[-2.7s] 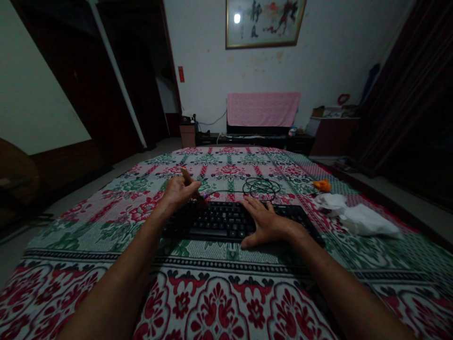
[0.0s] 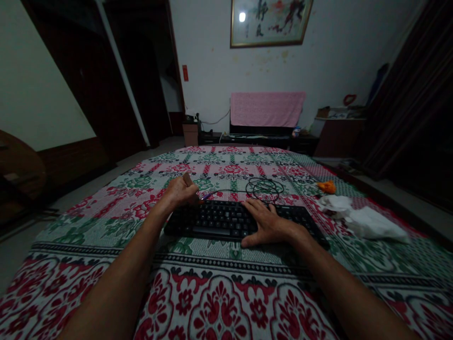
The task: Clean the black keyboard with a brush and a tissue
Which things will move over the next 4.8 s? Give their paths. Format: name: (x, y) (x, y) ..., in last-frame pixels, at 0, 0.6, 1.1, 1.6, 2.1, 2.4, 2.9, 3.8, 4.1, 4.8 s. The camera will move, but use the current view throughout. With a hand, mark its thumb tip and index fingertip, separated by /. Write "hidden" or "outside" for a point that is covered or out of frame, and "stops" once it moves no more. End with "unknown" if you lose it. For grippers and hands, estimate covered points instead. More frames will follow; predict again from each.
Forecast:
small wooden-handled brush: (192, 190) (190, 190) (186, 193) (183, 191) (185, 192) (186, 191) (186, 191) (182, 185) (174, 184) (177, 185)
left hand: (194, 189)/(193, 197) (199, 188)/(195, 196) (195, 194)/(191, 198) (188, 193)/(186, 192) (193, 195)/(195, 188) (191, 194)/(194, 187) (192, 193)/(194, 187) (184, 183)/(185, 180) (177, 183)/(177, 181) (179, 185)/(180, 182)

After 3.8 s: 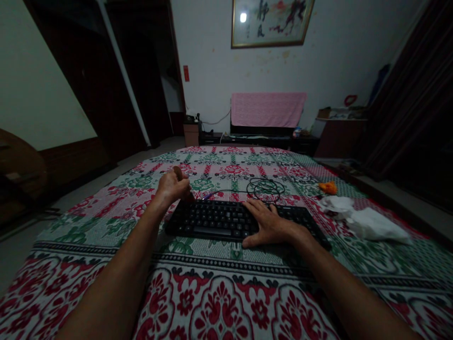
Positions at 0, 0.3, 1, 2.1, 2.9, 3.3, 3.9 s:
small wooden-handled brush: (183, 185) (175, 184) (178, 185) (180, 192) (184, 193) (184, 197) (172, 195)
left hand: (185, 183)/(186, 180) (178, 183)/(178, 181) (180, 185)/(181, 182) (182, 189)/(183, 186) (186, 191)/(187, 189) (187, 197)/(189, 195) (178, 195)/(177, 193)

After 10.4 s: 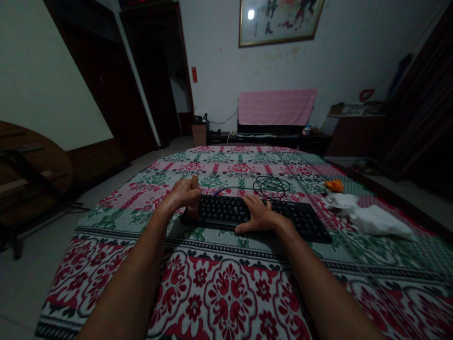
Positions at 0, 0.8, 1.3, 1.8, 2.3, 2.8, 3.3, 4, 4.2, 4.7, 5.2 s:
small wooden-handled brush: hidden (185, 199) (192, 201) (201, 201) (211, 200) (189, 196) (207, 198) (212, 195) (202, 193) (195, 187) (204, 190)
black keyboard: (251, 215) (251, 215) (251, 215) (251, 215) (251, 215) (251, 215) (251, 215) (251, 215) (251, 215) (250, 216) (239, 216)

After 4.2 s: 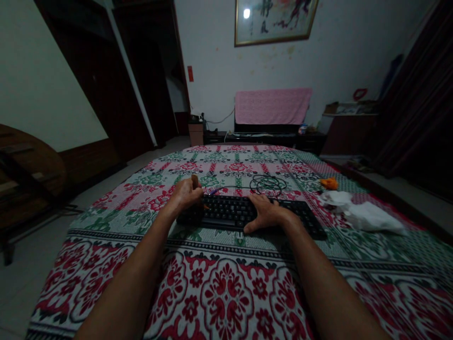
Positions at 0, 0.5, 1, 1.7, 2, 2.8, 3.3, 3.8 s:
small wooden-handled brush: (199, 193) (191, 187) (201, 190) (197, 192) (196, 189) (198, 195) (182, 190) (213, 192)
black keyboard: (247, 213) (247, 214) (236, 215) stops
left hand: (199, 190)/(201, 191) (193, 186)/(194, 186) (202, 187)/(203, 187) (197, 193)/(200, 189) (198, 191)/(202, 189) (199, 193)/(202, 193) (185, 189)/(188, 188) (220, 190)/(221, 188)
right hand: (245, 234)/(248, 196) (248, 238)/(245, 196) (234, 237)/(235, 195) unknown

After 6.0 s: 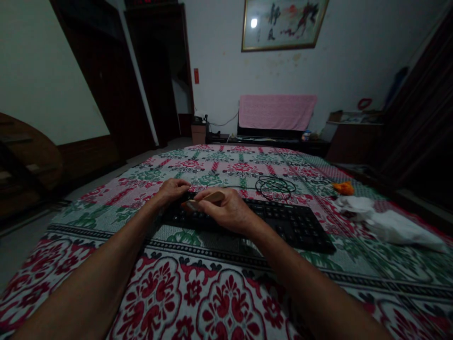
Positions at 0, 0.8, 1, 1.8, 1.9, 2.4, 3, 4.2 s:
small wooden-handled brush: (202, 201) (195, 213) (213, 209) (224, 202) (226, 202) (219, 198) (248, 200) (276, 203)
right hand: (202, 204)/(196, 203) (195, 216)/(189, 217) (212, 209)/(209, 213) (224, 204)/(218, 205) (225, 207)/(220, 209) (220, 201)/(213, 201) (247, 204)/(248, 207) (272, 202)/(273, 207)

